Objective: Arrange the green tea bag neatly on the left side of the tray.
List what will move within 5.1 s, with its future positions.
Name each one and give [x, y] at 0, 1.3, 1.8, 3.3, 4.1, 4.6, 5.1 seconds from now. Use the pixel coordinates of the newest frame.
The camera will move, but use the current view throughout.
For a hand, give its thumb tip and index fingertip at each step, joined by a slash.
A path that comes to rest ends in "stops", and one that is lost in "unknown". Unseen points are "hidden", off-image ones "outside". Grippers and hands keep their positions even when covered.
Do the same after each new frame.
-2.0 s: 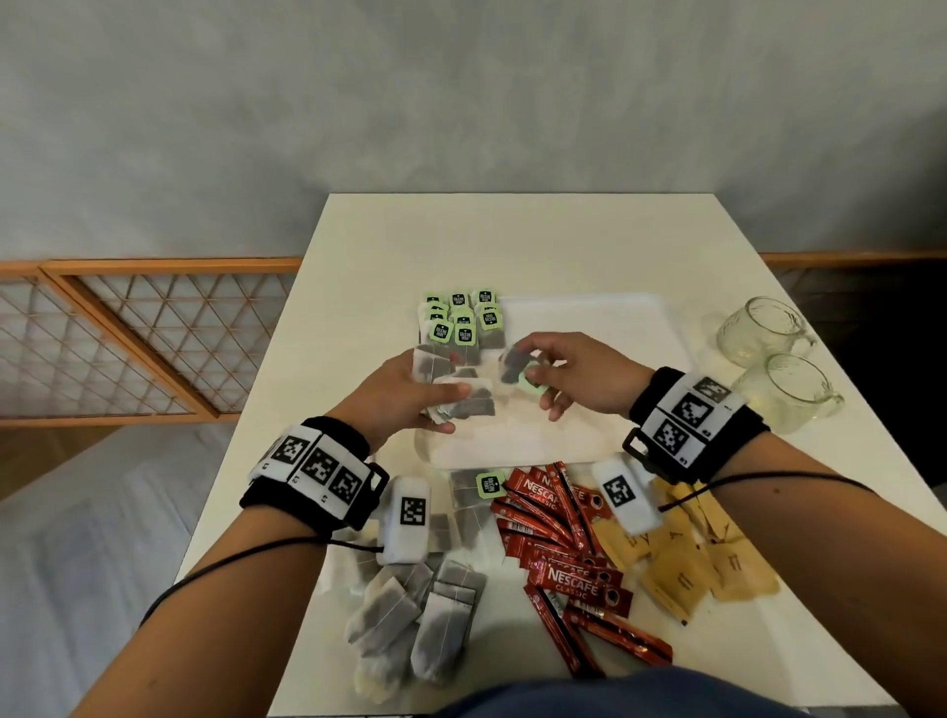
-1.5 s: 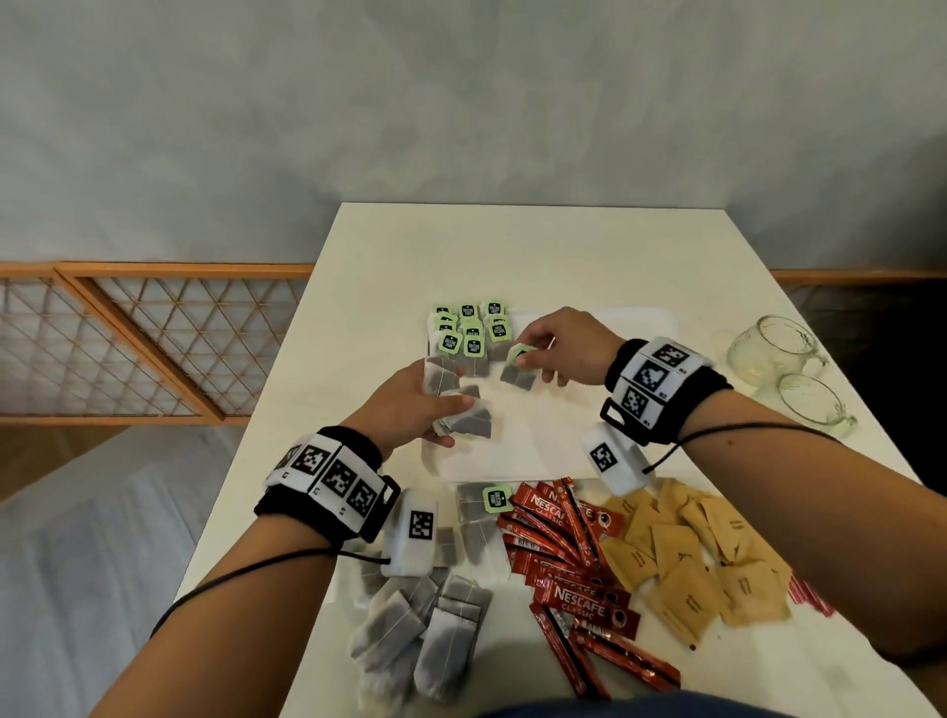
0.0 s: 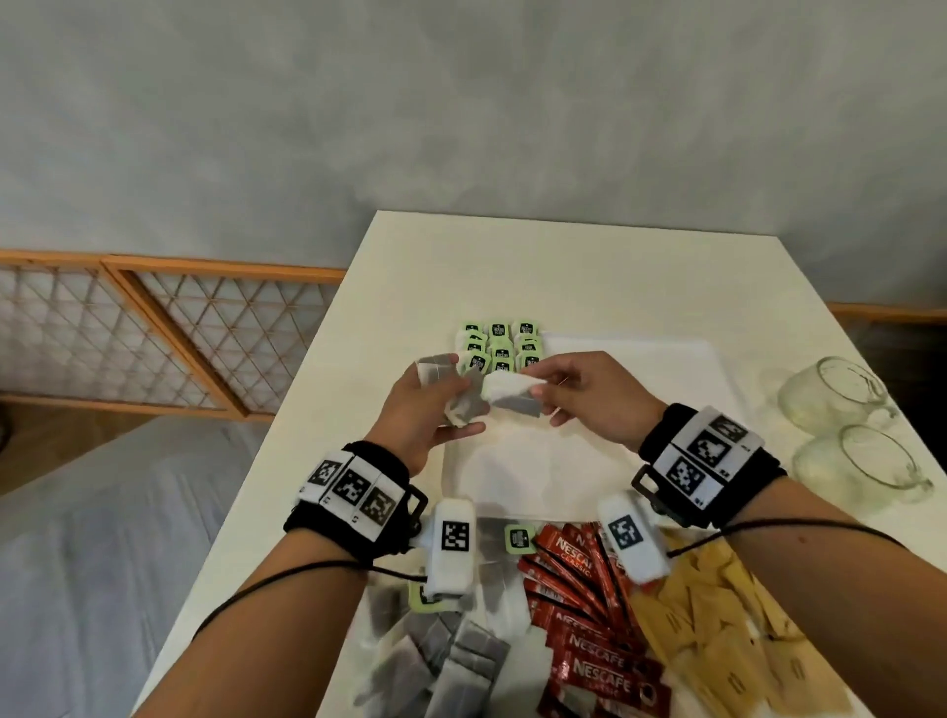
green-tagged tea bag: [511, 391] [477, 402] [472, 377] hidden [472, 378] stops
green-tagged tea bag: hidden hidden hidden [513, 399] [510, 404] [500, 381] [500, 381]
green-tagged tea bag: hidden hidden hidden hidden [443, 362] [458, 379] [490, 389]
left hand: [471, 378]/[463, 361] [420, 361]/[410, 346] [436, 372]/[425, 355] [499, 374]/[495, 362] [423, 346]/[419, 331] [439, 364]/[437, 348] [479, 367]/[475, 355]
right hand: [533, 388]/[524, 373] [490, 386]/[494, 385] [484, 350]/[485, 349] [518, 383]/[523, 367] [517, 394]/[522, 387] [506, 370]/[514, 361] [541, 348]/[533, 358]

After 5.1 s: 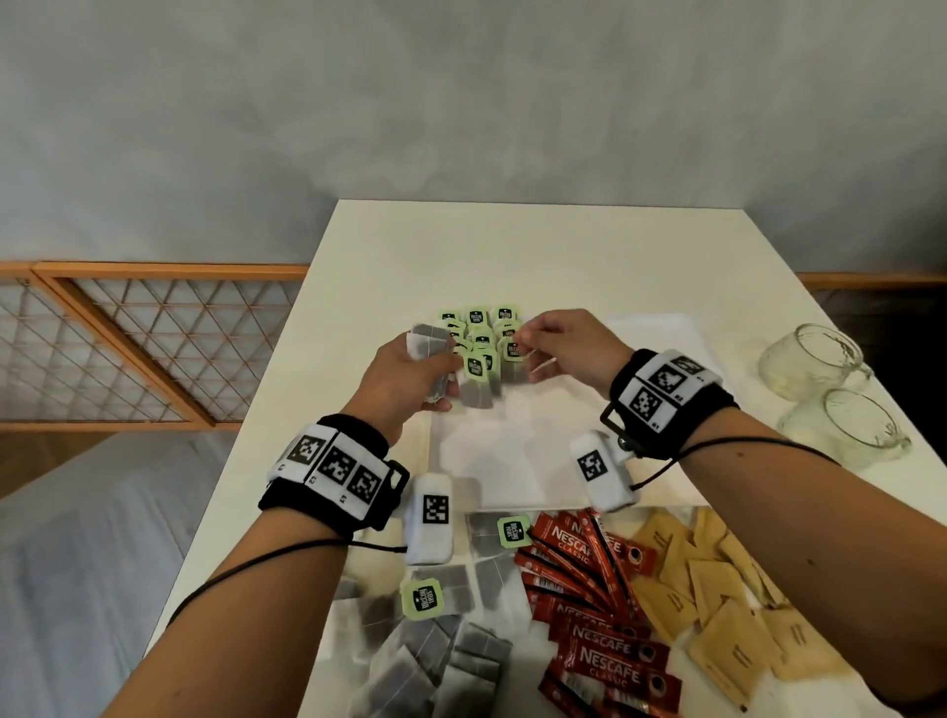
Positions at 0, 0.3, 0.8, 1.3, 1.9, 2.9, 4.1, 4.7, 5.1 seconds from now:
green-tagged tea bag: [475, 379] [489, 377] [522, 373] [516, 367] hidden hidden hidden hidden hidden
green-tagged tea bag: hidden hidden hidden hidden hidden [503, 369] [497, 387] [456, 398] [456, 387]
green-tagged tea bag: hidden hidden hidden hidden hidden hidden [486, 356] [417, 342] [428, 364]
green-tagged tea bag: hidden hidden hidden hidden hidden hidden [452, 377] [381, 360] [391, 370]
green-tagged tea bag: hidden hidden hidden hidden hidden hidden hidden [371, 333] [386, 347]
left hand: [461, 358]/[456, 345] [473, 358]/[466, 345] [441, 365]/[433, 351] [441, 381]/[449, 367] [493, 368]/[466, 357] [482, 369]/[500, 366] [473, 373]/[474, 361] [399, 354]/[398, 345] [409, 373]/[411, 360]
right hand: [524, 333]/[517, 344] [496, 362]/[500, 363] [533, 362]/[538, 360] [518, 347]/[531, 340] [489, 364]/[495, 347] [514, 354]/[517, 345] [509, 362]/[507, 350] [465, 382]/[459, 374] [466, 351]/[460, 348]

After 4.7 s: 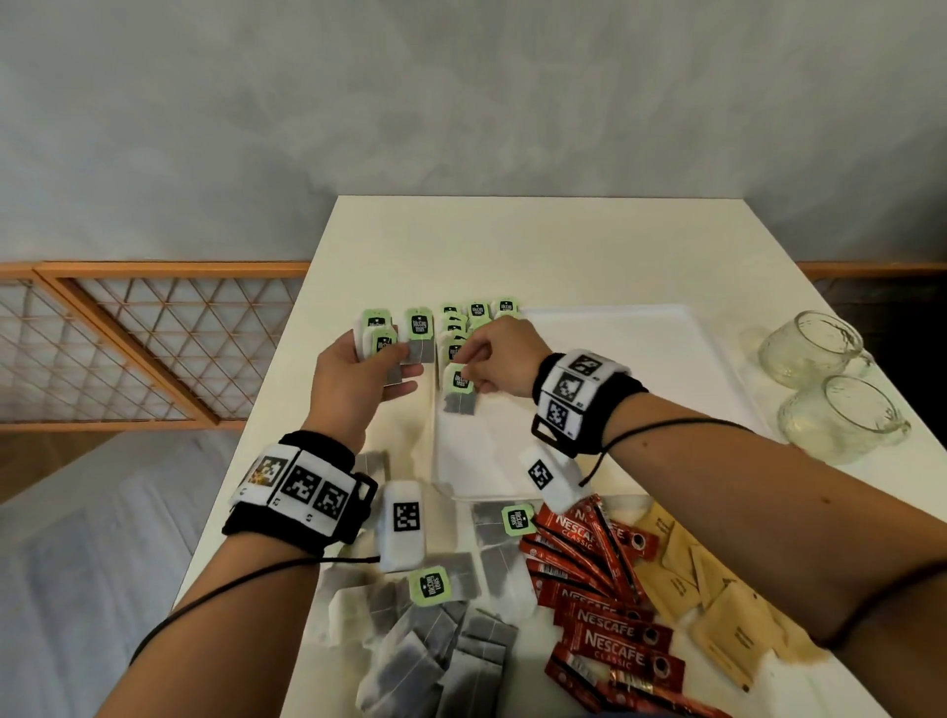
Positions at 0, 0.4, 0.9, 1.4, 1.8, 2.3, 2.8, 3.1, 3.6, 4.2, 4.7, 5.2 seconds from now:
green-tagged tea bag: [420, 335] [431, 356] [497, 378] stops
green-tagged tea bag: [385, 352] [394, 363] [439, 375] [427, 378] [461, 373] [531, 388] [521, 373] stops
green-tagged tea bag: [374, 326] [390, 340] [433, 354] [425, 351] [434, 359] [444, 368] [439, 370] [458, 359] [458, 384] [458, 375] stops
green-tagged tea bag: [441, 582] [441, 582] [441, 582] [441, 582] [441, 582] [441, 582] [441, 582] [441, 582] [441, 582] [441, 582] [454, 564] [490, 504]
left hand: [402, 347]/[401, 337] [413, 365]/[414, 353] [454, 379]/[452, 374] [429, 368]/[440, 366] [461, 368]/[469, 365] [439, 365]/[445, 364] [441, 369]/[431, 363] [462, 369]/[447, 362] [429, 388]/[421, 378] [443, 658]/[444, 544] [439, 628]/[428, 555] [464, 566]/[450, 533]
right hand: [467, 374]/[462, 366] [468, 343]/[462, 340] [500, 359]/[499, 358] [494, 353]/[491, 349] [477, 338]/[478, 347] [528, 371]/[535, 372] [519, 348]/[528, 336] [463, 350]/[466, 349] [461, 371]/[467, 354] [468, 579]/[456, 545] [449, 617]/[456, 550] [475, 557]/[495, 529]

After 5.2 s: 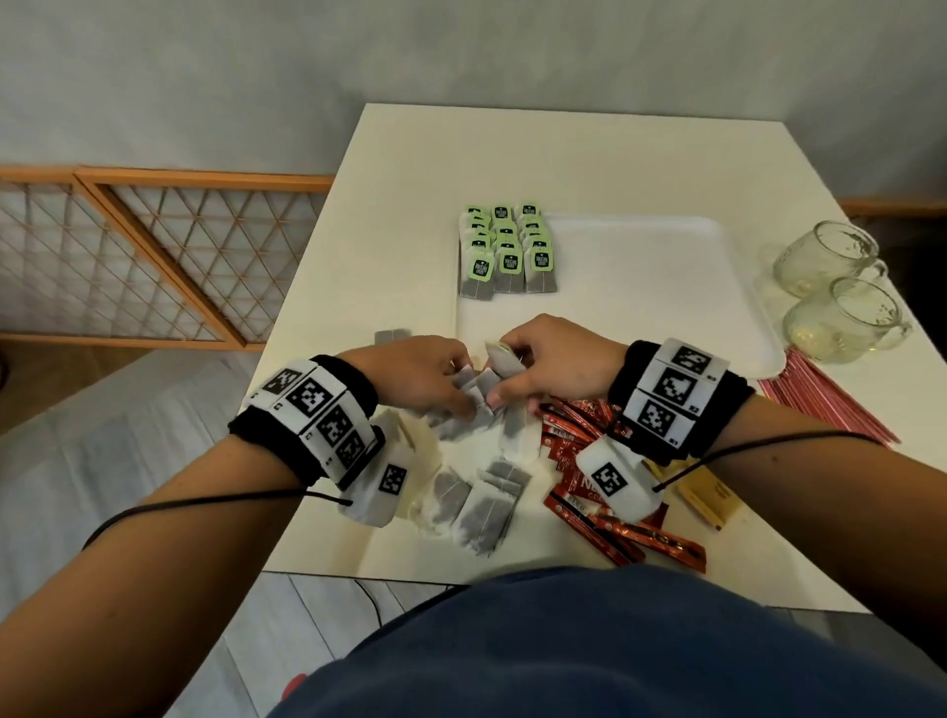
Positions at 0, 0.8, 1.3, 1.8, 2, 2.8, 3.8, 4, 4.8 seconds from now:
green-tagged tea bag: [505, 363] [559, 291] [554, 291] [518, 279] [511, 274] hidden hidden hidden [511, 265]
green-tagged tea bag: hidden [494, 312] [482, 301] [465, 303] [454, 299] [528, 284] [527, 267] [530, 264] [538, 277]
green-tagged tea bag: hidden hidden hidden hidden hidden hidden [497, 242] [495, 239] [457, 248]
left hand: [478, 413]/[467, 388] [496, 306]/[497, 303] [484, 289]/[486, 285] [467, 288]/[465, 288] [456, 286]/[455, 289] [501, 271]/[511, 278] [518, 268]/[501, 269] [510, 262]/[500, 274] [473, 275]/[465, 277]
right hand: [488, 403]/[507, 386] [546, 245]/[520, 296] [547, 282]/[550, 287] [514, 272]/[527, 266] [510, 266]/[526, 261] [525, 296]/[519, 267] [529, 245]/[533, 241] [543, 242]/[542, 243] [550, 261]/[551, 262]

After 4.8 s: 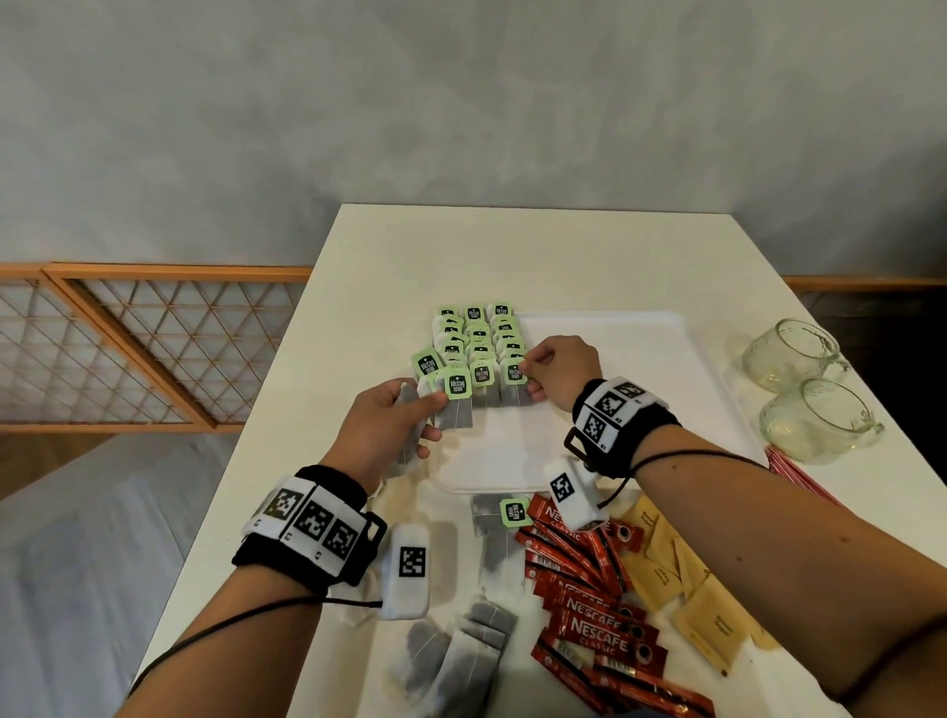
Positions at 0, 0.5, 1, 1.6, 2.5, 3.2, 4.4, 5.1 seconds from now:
green-tagged tea bag: [457, 397] [468, 393] [469, 365] [456, 392] [451, 400] stops
green-tagged tea bag: hidden hidden [402, 366] [427, 399] [487, 395] stops
green-tagged tea bag: [428, 367] [442, 363] [383, 337] [415, 368] [422, 398] [450, 399] hidden hidden
green-tagged tea bag: hidden hidden hidden hidden hidden hidden [470, 408] [482, 386]
left hand: [445, 394]/[438, 396] [457, 388]/[448, 390] [399, 356]/[392, 365] [425, 391]/[415, 390] [419, 388]/[411, 393] [449, 389]/[437, 392] [443, 328]/[466, 356] [475, 376]/[490, 384]
right hand: [524, 366]/[525, 367] [472, 376]/[474, 378] [480, 355]/[483, 346] [459, 358]/[463, 351] [497, 381]/[497, 375] [467, 363]/[471, 369] [449, 438]/[459, 416] [484, 381]/[489, 355]

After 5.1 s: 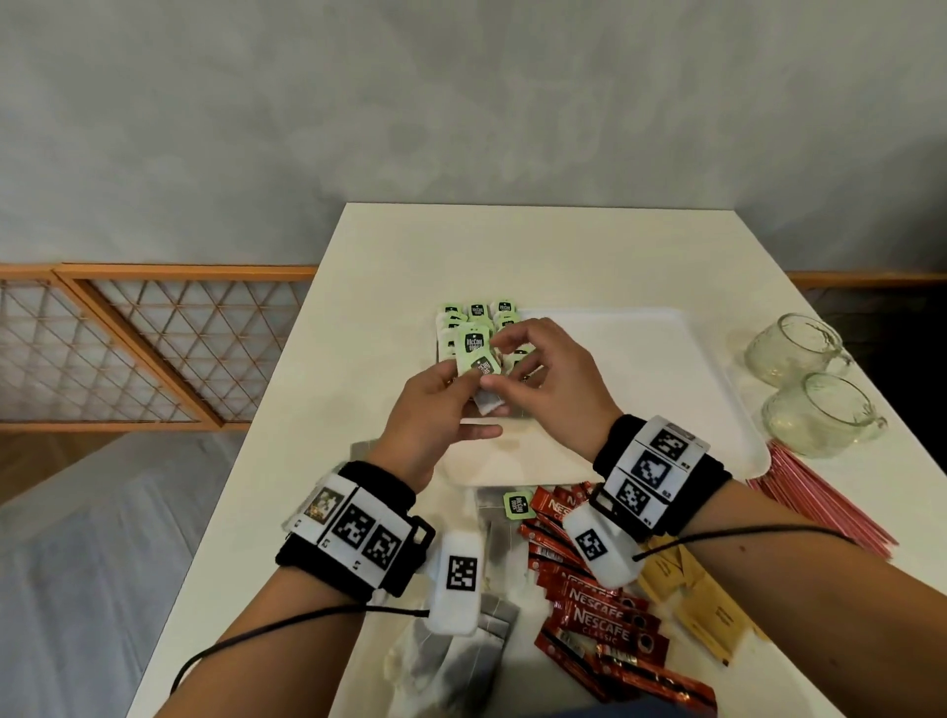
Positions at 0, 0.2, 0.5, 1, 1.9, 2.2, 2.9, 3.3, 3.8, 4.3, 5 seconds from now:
green-tagged tea bag: [485, 380] [483, 388] [505, 369] [493, 403] [489, 411] stops
green-tagged tea bag: [472, 345] [468, 356] [444, 364] [452, 407] stops
small bunch of grey tea bags: [424, 643] [424, 643] [424, 643] [424, 643] [424, 643] [424, 643] [441, 609] [431, 542] [448, 492] [453, 522] [440, 511]
stack of grey tea bags: [473, 656] [473, 656] [473, 656] [473, 656] [473, 656] [473, 656] [475, 650] [492, 511] [458, 489] [454, 517] [437, 511]
green-tagged tea bag: [507, 505] [507, 505] [507, 505] [507, 505] [507, 505] [507, 505] [507, 505] [504, 507] [499, 510] [495, 512] [457, 513]
left hand: [478, 371]/[494, 379] [467, 357]/[488, 376] [442, 356]/[434, 386] [443, 396]/[433, 395] [451, 436]/[441, 414] [461, 664]/[435, 577] [441, 645]/[426, 602] [426, 560]/[435, 552] [460, 465]/[479, 474] [460, 518]/[462, 519] [455, 470]/[479, 498]
right hand: [488, 376]/[492, 350] [485, 392]/[484, 359] [502, 368]/[503, 348] [499, 392]/[504, 386] [478, 424]/[480, 403] [475, 608]/[471, 555] [481, 670]/[483, 607] [495, 532]/[488, 496] [456, 510]/[454, 487] [510, 594]/[512, 537] [484, 528]/[468, 516]

